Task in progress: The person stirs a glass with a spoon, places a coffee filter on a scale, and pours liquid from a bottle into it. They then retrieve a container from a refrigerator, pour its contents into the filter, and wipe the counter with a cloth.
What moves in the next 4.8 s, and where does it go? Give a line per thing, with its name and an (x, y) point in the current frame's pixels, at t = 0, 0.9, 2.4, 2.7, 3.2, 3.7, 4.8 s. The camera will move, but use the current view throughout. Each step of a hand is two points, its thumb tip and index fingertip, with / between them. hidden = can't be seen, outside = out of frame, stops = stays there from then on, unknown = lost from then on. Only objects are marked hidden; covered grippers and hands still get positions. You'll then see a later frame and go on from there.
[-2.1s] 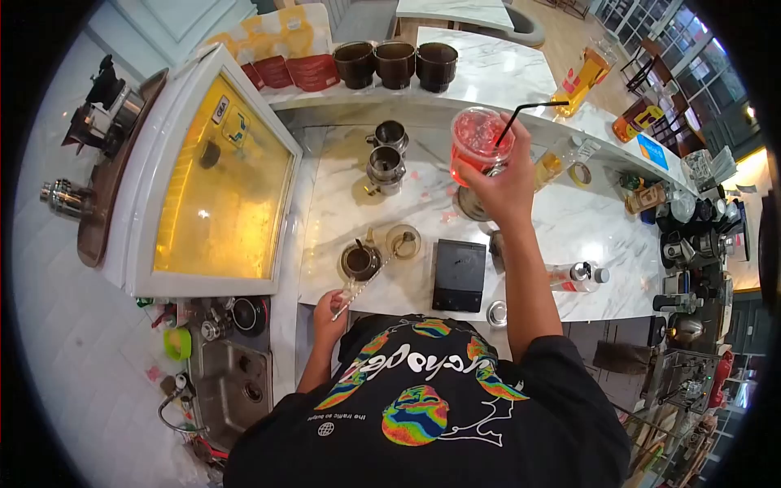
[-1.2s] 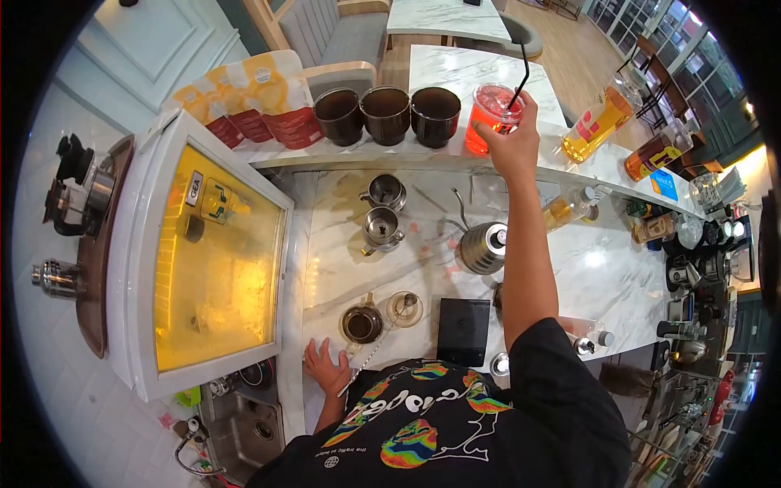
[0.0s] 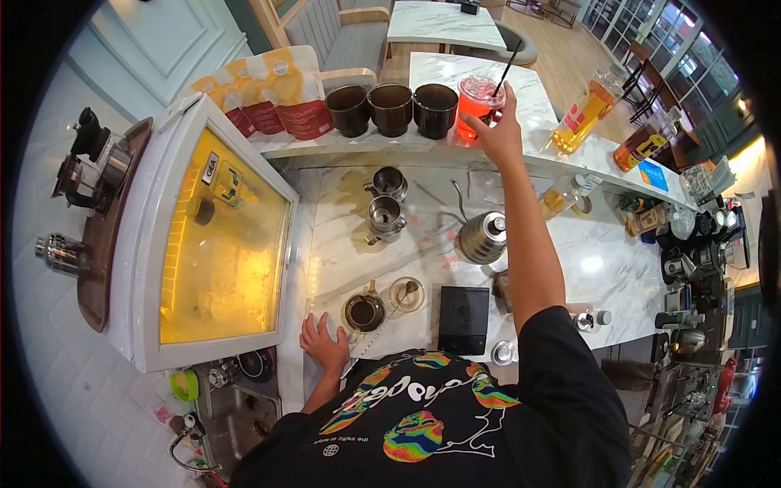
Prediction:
long twisted bar spoon: (372, 339) (372, 339) (444, 290) (438, 287) (445, 284) (430, 269) (338, 224)
small clear glass: (406, 294) (406, 294) (406, 294) (406, 294) (410, 294) (395, 270) (326, 258)
left hand: (341, 330)/(324, 315) (335, 337)/(319, 324) (326, 340)/(318, 325) (350, 324)/(343, 308) (402, 315)/(414, 279) (394, 290)/(399, 249) (338, 273)/(315, 242)
right hand: (461, 117)/(507, 87) (449, 323)/(455, 305) (435, 299)/(435, 299) (436, 290)/(436, 289) (441, 289)/(442, 286) (431, 273)/(432, 268) (336, 205)/(344, 207)

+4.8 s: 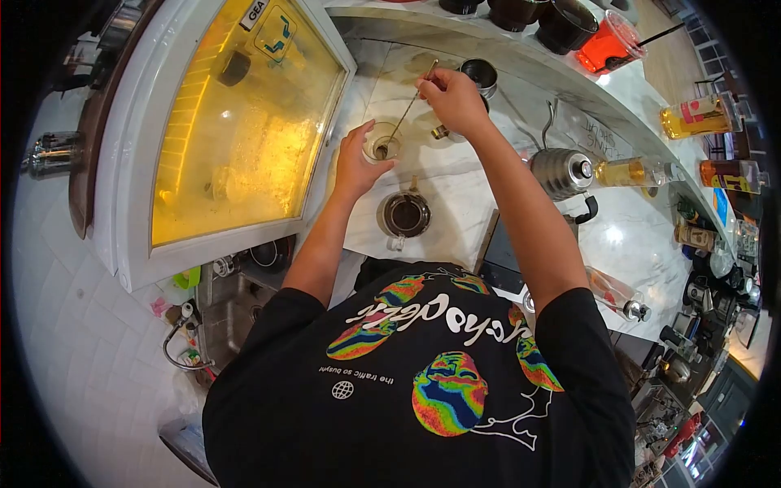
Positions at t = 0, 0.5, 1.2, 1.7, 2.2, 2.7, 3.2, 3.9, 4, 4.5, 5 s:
steel phin coffee filter: (467, 111) (467, 111) (467, 106) (495, 125) (488, 120) (470, 110) (465, 111) (502, 116) (487, 115) (466, 120) (477, 126)
left hand: (393, 163)/(373, 121) (385, 166)/(355, 129) (389, 197)/(375, 174) (385, 187)/(371, 165) (383, 163)/(369, 141) (383, 163)/(378, 139) (417, 142)/(418, 121) (410, 151)/(407, 131) (413, 150)/(410, 130) (402, 158)/(397, 139) (403, 154)/(398, 136)
right hand: (416, 83)/(422, 88) (467, 92)/(473, 84) (456, 119)/(476, 87) (488, 137)/(511, 102) (486, 136)/(502, 99) (465, 126)/(475, 99) (459, 123)/(470, 101) (499, 132)/(514, 102) (487, 132)/(500, 101) (466, 139)/(472, 101) (476, 143)/(486, 103)

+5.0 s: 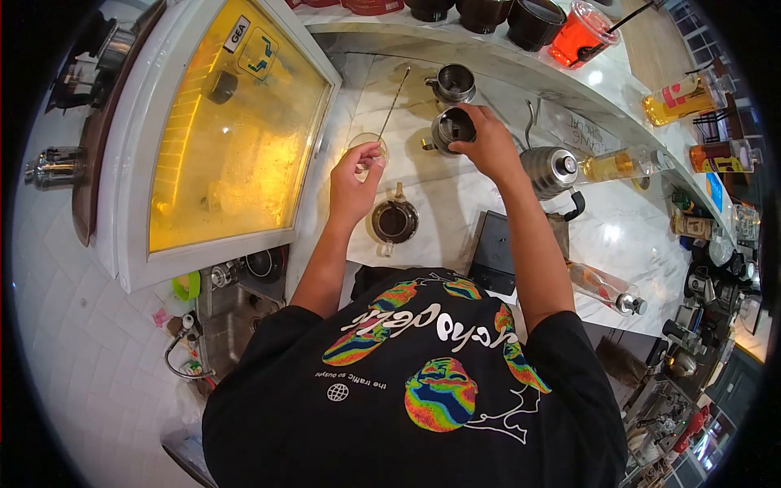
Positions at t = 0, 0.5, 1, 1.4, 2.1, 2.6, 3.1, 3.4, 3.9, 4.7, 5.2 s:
long twisted bar spoon: (389, 112) (389, 112) (389, 112) (389, 112) (389, 112) (378, 119) (313, 128) (293, 123) (293, 104) (425, 64) (402, 77)
steel phin coffee filter: (455, 129) (471, 128) stops
steel phin coffee filter: (454, 82) (454, 82) (454, 82) (450, 78) (444, 79) (434, 87) (391, 124) (366, 143) (359, 147) (375, 149) (375, 149)
small steel cup with handle: (442, 145) (457, 145) stops
left hand: (383, 162)/(378, 144) (388, 154)/(384, 136) (359, 169)/(353, 152) (352, 175)/(344, 159) (374, 144)/(365, 118) (372, 139)/(369, 133) (323, 144)/(319, 140) (297, 143)/(293, 139) (294, 125)/(290, 121) (427, 61)/(424, 61) (429, 83)/(422, 80)
right hand: (455, 146)/(462, 106) (473, 147)/(482, 106) (465, 123)/(482, 86) (440, 92)/(448, 54) (442, 87)/(448, 49) (430, 97)/(436, 55) (388, 136)/(389, 92) (367, 158)/(355, 117) (364, 162)/(361, 117) (517, 173)/(536, 157) unknown

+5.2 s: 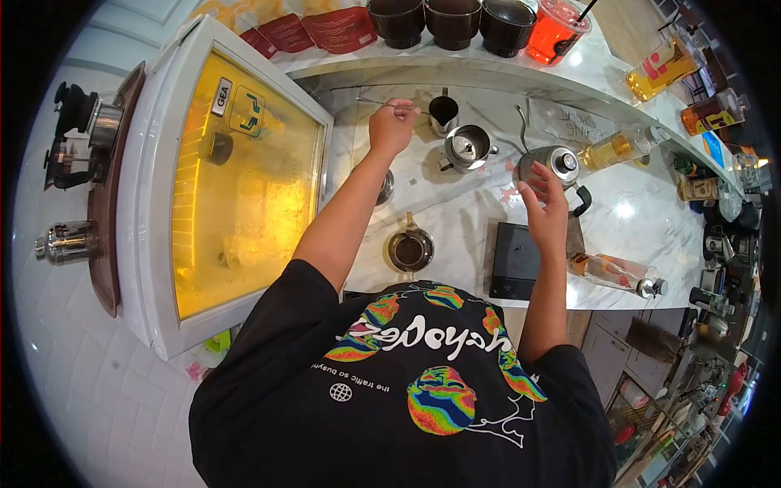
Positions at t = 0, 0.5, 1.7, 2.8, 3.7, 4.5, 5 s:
long twisted bar spoon: (390, 105) (378, 87) stops
steel phin coffee filter: (383, 185) (383, 185) (367, 180) (556, 274) (582, 301) (580, 303) (572, 287)
left hand: (418, 109)/(410, 106) (376, 136)/(368, 126) (347, 202)/(341, 194) (483, 283)/(474, 252) (495, 287)/(480, 254) (478, 287)/(459, 265) (482, 277)/(468, 252)

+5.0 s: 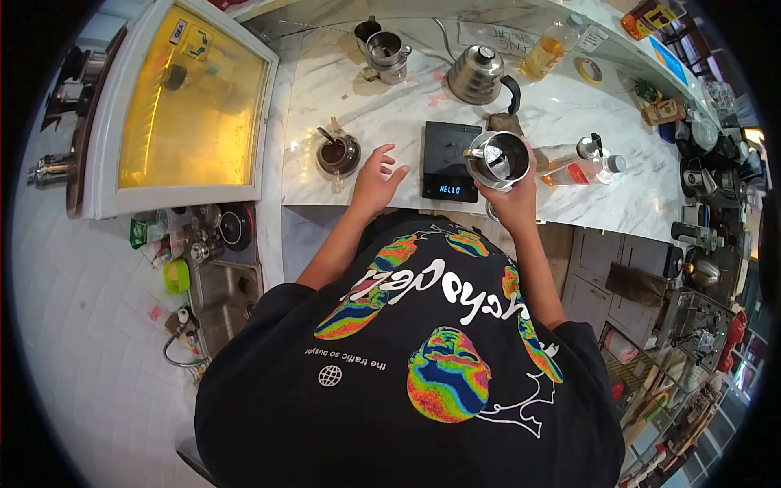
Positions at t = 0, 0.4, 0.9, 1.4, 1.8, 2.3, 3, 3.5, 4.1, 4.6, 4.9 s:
steel phin coffee filter: (499, 159) (490, 149) (484, 143) (471, 142) (469, 140) (462, 141) (459, 145) (459, 145) (451, 148) (443, 167) (462, 197)
black digital scale: (451, 162) (451, 162) (451, 162) (451, 162) (451, 162) (451, 162) (451, 162) (451, 163) (444, 163) (436, 179) (450, 202)
left hand: (407, 169)/(392, 147) (404, 163)/(394, 144) (404, 163)/(394, 142) (405, 157)/(397, 139) (404, 158)/(397, 141) (404, 161)/(398, 144) (418, 164)/(417, 149) (426, 173)/(422, 149) (417, 176)/(413, 152) (408, 192)/(404, 166) (417, 215)/(414, 183)
right hand: (478, 182)/(520, 136) (467, 169)/(513, 131) (460, 162)/(501, 128) (450, 160)/(482, 127) (448, 160)/(481, 127) (445, 160)/(476, 126) (483, 180)/(505, 140) (477, 173)/(481, 149) (471, 174)/(474, 147) (468, 193)/(473, 162) (480, 220)/(488, 188)

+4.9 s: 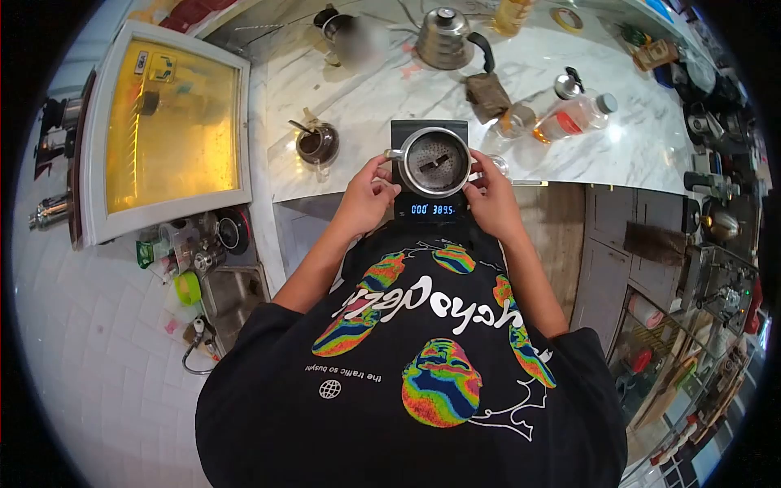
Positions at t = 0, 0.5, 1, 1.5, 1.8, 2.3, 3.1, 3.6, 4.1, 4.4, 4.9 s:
steel phin coffee filter: (434, 162) (555, 225) (636, 242) (658, 184) (659, 155) (646, 134) (652, 128) stops
black digital scale: (431, 172) (530, 223) (604, 237) (627, 184) (628, 159) (621, 143) (622, 136) stops
glass bottle with pour spout: (537, 107) (537, 107) (537, 107) (537, 107) (537, 107) (537, 107) (537, 107) (537, 107) (540, 108) (539, 104) (567, 86)
plastic bottle with red label: (574, 117) (574, 117) (574, 117) (574, 117) (574, 117) (574, 117) (574, 117) (574, 117) (577, 113) (582, 114) (628, 148)
left hand: (398, 190)/(391, 159) (494, 236)/(485, 201) (579, 247)/(573, 217) (606, 192)/(600, 163) (607, 166)/(601, 140) (602, 151)/(595, 129) (608, 154)/(594, 135) (591, 183)/(577, 165) (533, 141)/(506, 108) (541, 130)/(512, 99) (563, 111)/(543, 82)
right hand: (465, 186)/(468, 151) (558, 238)/(562, 203) (619, 251)/(623, 223) (637, 199)/(640, 175) (642, 176)/(643, 151) (637, 155)/(635, 133) (641, 150)/(638, 133) (638, 163)/(628, 153) (575, 132)/(594, 77) (578, 121)/(600, 88) (624, 156)/(650, 126)

